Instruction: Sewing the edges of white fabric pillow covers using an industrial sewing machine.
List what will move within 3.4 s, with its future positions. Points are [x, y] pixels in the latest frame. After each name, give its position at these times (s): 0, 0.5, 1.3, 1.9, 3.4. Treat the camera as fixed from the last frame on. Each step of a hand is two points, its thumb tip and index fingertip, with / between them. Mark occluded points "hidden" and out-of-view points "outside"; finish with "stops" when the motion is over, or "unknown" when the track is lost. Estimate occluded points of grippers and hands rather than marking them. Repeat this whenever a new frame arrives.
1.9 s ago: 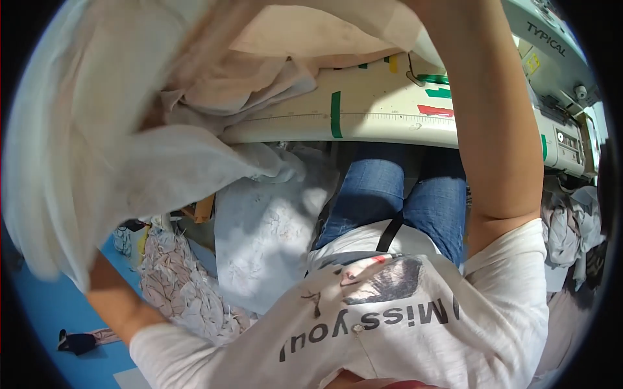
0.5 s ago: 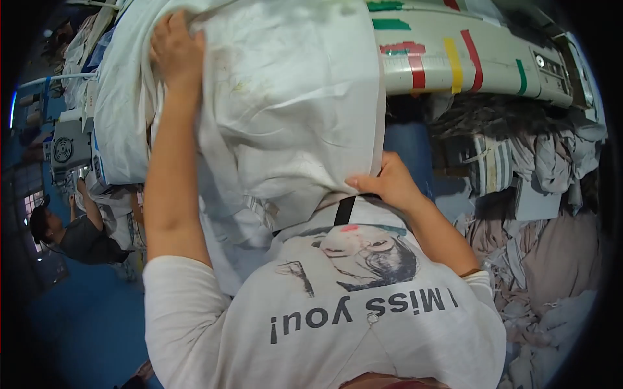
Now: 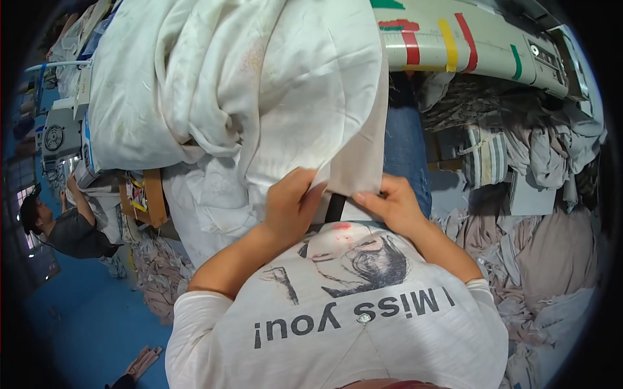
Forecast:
white and beige fabric cover: [253, 97] [243, 109] [300, 107] [290, 66] [278, 8]
left hand: [324, 196]/[323, 185] [366, 272]/[389, 252] [234, 95]/[218, 68] [213, 17]/[196, 16] outside
right hand: [356, 200]/[352, 196] [378, 290]/[376, 283] [390, 203]/[383, 196] [378, 191]/[372, 186] [372, 22]/[359, 17]

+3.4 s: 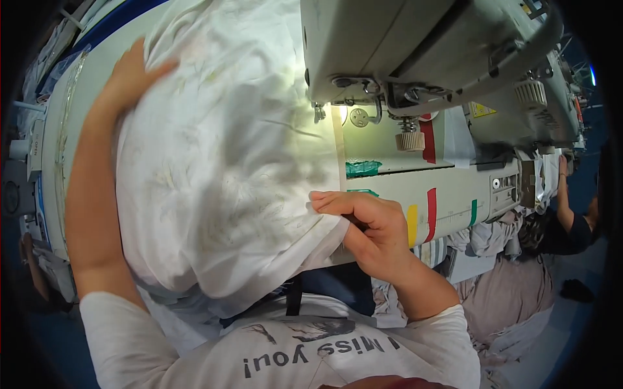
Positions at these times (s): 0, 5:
white and beige fabric cover: [229, 151] [169, 189]
right hand: [336, 216]/[324, 209] [300, 308]/[280, 283]

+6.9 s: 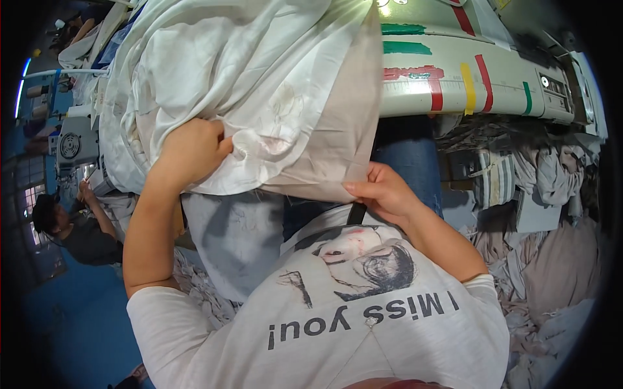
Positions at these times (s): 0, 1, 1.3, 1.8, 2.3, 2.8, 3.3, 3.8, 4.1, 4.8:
white and beige fabric cover: [248, 97] [255, 97] [237, 90] [267, 72] [275, 99] [273, 108] [277, 114] [268, 91] [267, 88] [273, 32]
left hand: [233, 134]/[214, 144] [213, 97]/[208, 78] [302, 100]/[281, 79] [287, 130]/[295, 101] [383, 222]/[407, 190] [386, 233]/[398, 217] [413, 270]/[415, 261] [259, 218]/[255, 186] [364, 105]/[379, 71] [353, 29]/[352, 3]
right hand: [347, 189]/[336, 174] [387, 168]/[384, 168] [384, 162]/[388, 166] [369, 191]/[369, 189] [392, 232]/[385, 228] [400, 246]/[397, 243] [420, 190]/[411, 180] [399, 174]/[394, 166] [409, 182]/[407, 173] [412, 134]/[404, 119]

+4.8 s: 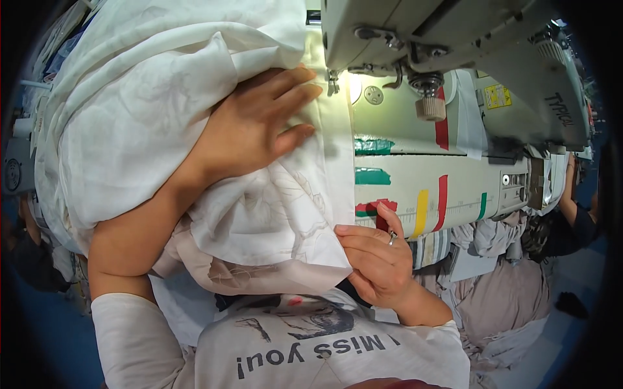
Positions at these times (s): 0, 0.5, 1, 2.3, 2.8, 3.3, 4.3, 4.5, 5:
white and beige fabric cover: [204, 126] [207, 112] [151, 143] [91, 204] [100, 163] [49, 179] [123, 223] [121, 274] [111, 254]
left hand: [306, 128]/[314, 91] [295, 57]/[302, 28] [141, 164]/[136, 114] [83, 159]/[80, 155] unknown
right hand: [349, 266]/[342, 254] [352, 190]/[335, 182] [336, 201]/[315, 191] [478, 177]/[478, 141] [342, 225]/[368, 180] [39, 236]/[32, 217] [216, 306]/[199, 287] [205, 274]/[190, 274] [161, 244]/[150, 244]

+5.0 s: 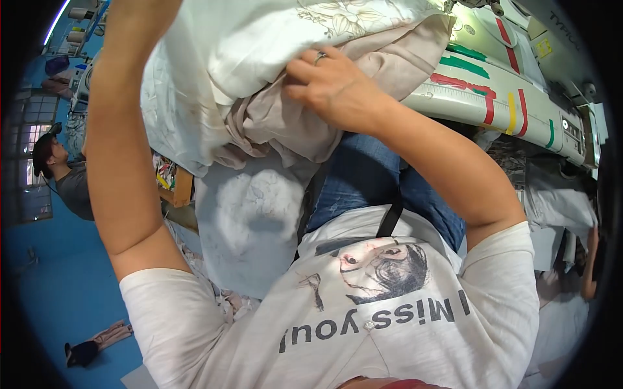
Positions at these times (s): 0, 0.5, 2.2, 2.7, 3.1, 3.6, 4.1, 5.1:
white and beige fabric cover: [273, 68] [265, 83] [307, 85] [338, 93] [350, 74] [372, 58] [380, 30] [350, 28]
left hand: outside [235, 60]/[228, 44] [407, 258]/[414, 240] [343, 242]/[366, 218] [424, 73]/[425, 40] [372, 9]/[360, 8] outside outside
right hand: [312, 94]/[302, 89] [241, 40]/[262, 39] [435, 174]/[433, 139] [425, 205]/[422, 195] [438, 223]/[432, 211] [446, 197]/[439, 187] [460, 149]/[449, 133] [452, 55]/[445, 46]

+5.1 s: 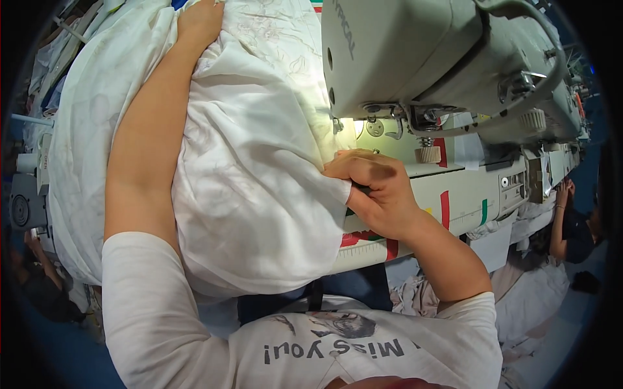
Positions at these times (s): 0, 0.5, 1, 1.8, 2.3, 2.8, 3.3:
white and beige fabric cover: [214, 151] [198, 171] [187, 212] [143, 307] [152, 260] [151, 275] [166, 220]
left hand: [219, 12]/[208, 8] [161, 90]/[148, 61] [262, 293]/[254, 286] [96, 294]/[79, 284] [55, 253]/[43, 244] [112, 209]/[109, 184] [136, 191]/[125, 162]
right hand: [340, 187]/[329, 177] [439, 90]/[441, 85] [454, 115]/[459, 90] [149, 284]/[164, 279] [127, 88]/[137, 95] [250, 355]/[248, 352] [228, 314]/[227, 302]

